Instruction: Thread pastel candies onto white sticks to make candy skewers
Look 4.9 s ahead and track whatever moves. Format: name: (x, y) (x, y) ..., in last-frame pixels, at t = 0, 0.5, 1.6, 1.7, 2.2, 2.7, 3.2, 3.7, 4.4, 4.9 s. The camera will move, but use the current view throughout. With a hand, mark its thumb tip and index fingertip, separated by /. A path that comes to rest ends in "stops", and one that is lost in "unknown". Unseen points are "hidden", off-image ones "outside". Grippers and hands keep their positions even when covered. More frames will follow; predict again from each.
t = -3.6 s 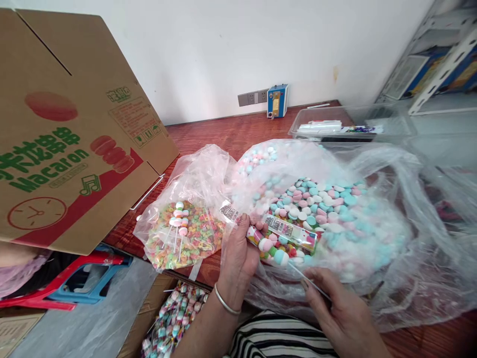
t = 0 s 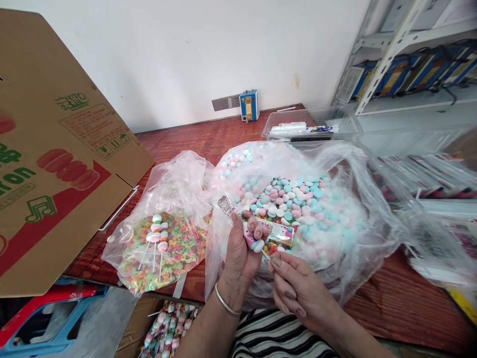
pastel candy skewer with blue bottom candy: (253, 242) (260, 242) (255, 223) (254, 225) (257, 227) (265, 239) (270, 232) (273, 235) (301, 245) (299, 235)
clear printed candy wrapper: (238, 221) (253, 231) (250, 218) (250, 220) (252, 220) (260, 230) (265, 222) (269, 224) (311, 244) (305, 232)
gold twist tie: hidden hidden hidden hidden hidden hidden hidden (379, 282) (312, 256) (286, 249)
left hand: (240, 212)/(250, 217) (259, 215)/(260, 210) (266, 230)/(269, 227) (266, 230)/(266, 229) (272, 239)/(276, 243) (285, 259)/(282, 257) (285, 252)/(277, 250) (291, 256)/(282, 254) (279, 250)/(290, 253) (279, 247)/(287, 243)
right hand: (272, 254)/(271, 270) (269, 246)/(267, 257) (275, 247)/(272, 258) (272, 248)/(269, 258) (276, 233)/(278, 242) (278, 259)/(273, 261) (398, 312)/(388, 314) (398, 298)/(382, 286) (324, 262)/(324, 275) (290, 251)/(289, 264)

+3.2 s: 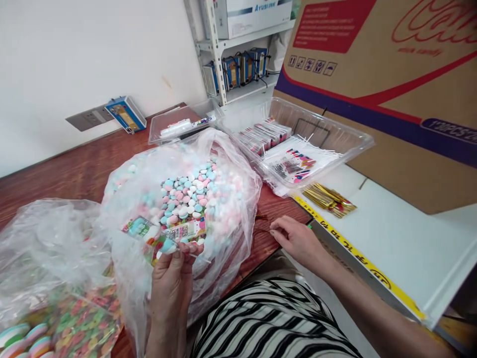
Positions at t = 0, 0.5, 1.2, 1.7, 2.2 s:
pastel candy skewer with blue bottom candy: (162, 242) (168, 241) (210, 228) (200, 223) (183, 217)
clear printed candy wrapper: (151, 236) (159, 234) (216, 222) (202, 217) (183, 209)
gold twist tie: hidden (267, 216) (207, 235) (194, 242) (188, 235)
left hand: (181, 249)/(181, 251) (189, 249)/(189, 250) (194, 246)/(204, 241) (190, 245)/(195, 235) (185, 234)/(189, 235)
right hand: (273, 229)/(271, 234) (276, 219)/(270, 217) (214, 234)/(221, 243) (194, 243)/(202, 253) (193, 232)/(193, 237)

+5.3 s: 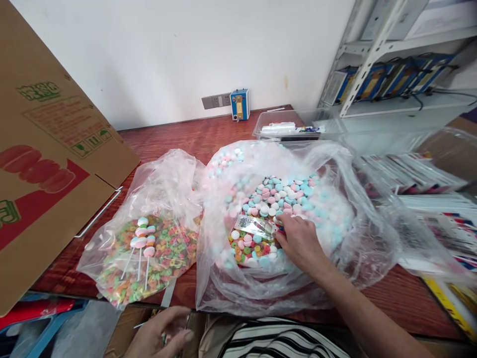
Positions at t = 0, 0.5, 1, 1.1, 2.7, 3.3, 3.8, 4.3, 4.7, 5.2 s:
clear printed candy wrapper: (257, 227) (261, 227) (255, 230) (254, 231) (224, 246) (196, 251) (190, 251) (178, 261) (53, 349) (144, 274)
pastel candy skewer with pink bottom candy: (141, 236) (141, 236) (141, 236) (141, 236) (141, 236) (141, 236) (141, 236) (141, 236) (142, 234) (171, 224)
left hand: (198, 326)/(203, 309) (291, 246)/(294, 229) (266, 226)/(261, 225) (264, 227)/(256, 225) (218, 234)/(228, 237) (201, 242)/(209, 248) (192, 239)/(204, 241) (164, 248)/(169, 253) (36, 341)/(49, 349) (123, 275)/(125, 279)
right hand: (278, 229)/(277, 222) (288, 220)/(278, 213) (275, 230)/(277, 238) (275, 229)/(280, 243) (235, 261)/(232, 252) (195, 271)/(195, 253) (188, 267)/(187, 254) (187, 252)/(179, 244) (139, 261)/(145, 266) (189, 247)/(190, 255)

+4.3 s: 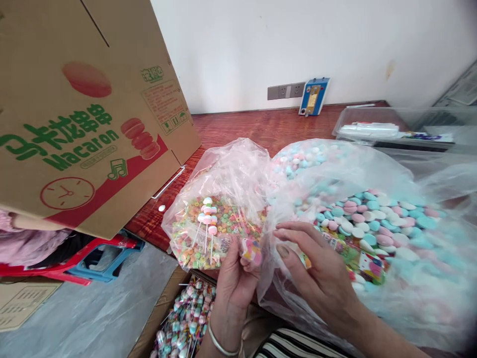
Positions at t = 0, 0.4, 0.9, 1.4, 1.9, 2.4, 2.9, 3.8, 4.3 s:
clear printed candy wrapper: (247, 252) (154, 288) (213, 251) (272, 237) (299, 249) (306, 250) (317, 250) stops
pastel candy skewer with pink bottom candy: (206, 213) (207, 212) (245, 213) (336, 269) (360, 283) (368, 283) (355, 284) (339, 281) (338, 275)
left hand: (235, 234)/(240, 240) (146, 276)/(150, 286) (196, 245)/(201, 250) (267, 223)/(268, 234) (300, 233)/(288, 241) (309, 233)/(297, 241) (320, 232)/(316, 237) (317, 227)/(322, 230) (319, 228)/(323, 228)
right hand: (279, 251)/(270, 240) (206, 237)/(210, 243) (271, 245)/(266, 252) (418, 340)/(392, 322) outside/(436, 341) outside/(446, 347) (445, 345)/(405, 331) (393, 343)/(387, 341) (383, 314)/(384, 344)

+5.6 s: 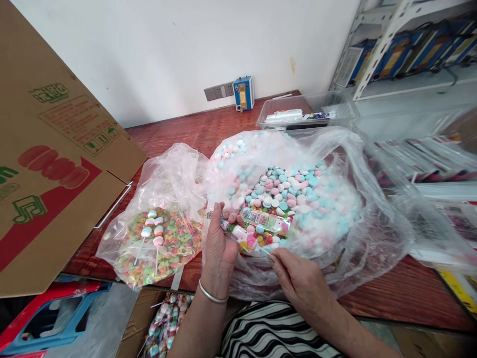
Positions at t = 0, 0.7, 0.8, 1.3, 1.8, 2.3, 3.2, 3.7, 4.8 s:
clear printed candy wrapper: (236, 232) (247, 225) (242, 229) (255, 225) (252, 215) (249, 215) (250, 215) (246, 228) (257, 216)
pastel candy skewer with pink bottom candy: (241, 235) (249, 227) (245, 232) (257, 227) (254, 218) (250, 218) (252, 219) (248, 230) (258, 218)
left hand: (223, 202)/(224, 206) (232, 207)/(241, 202) (227, 204)/(233, 199) (253, 218)/(261, 216) (264, 231)/(248, 214) (252, 230)/(249, 224) (255, 235)/(259, 234) (235, 211)/(240, 209) (270, 233)/(269, 216)
right hand: (274, 257)/(271, 265) (272, 244)/(269, 257) (269, 248)/(266, 262) (269, 241)/(266, 254) (263, 238)/(256, 238) (258, 248)/(246, 235) (262, 243)/(265, 253) (260, 253)/(262, 263) (269, 227)/(266, 230)

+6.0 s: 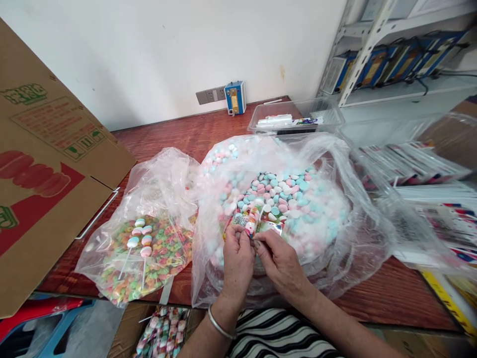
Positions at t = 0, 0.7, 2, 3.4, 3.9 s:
pastel candy skewer with pink bottom candy: (253, 220) (252, 222) (249, 219) (265, 229) (260, 222)
left hand: (245, 230)/(245, 231) (254, 238)/(258, 237) (258, 240)/(262, 240) (280, 257)/(274, 255) (269, 244)/(264, 243)
right hand: (257, 246)/(254, 251) (261, 247)/(262, 254) (264, 238)/(266, 249) (363, 262)/(342, 255) (402, 289)/(389, 285)

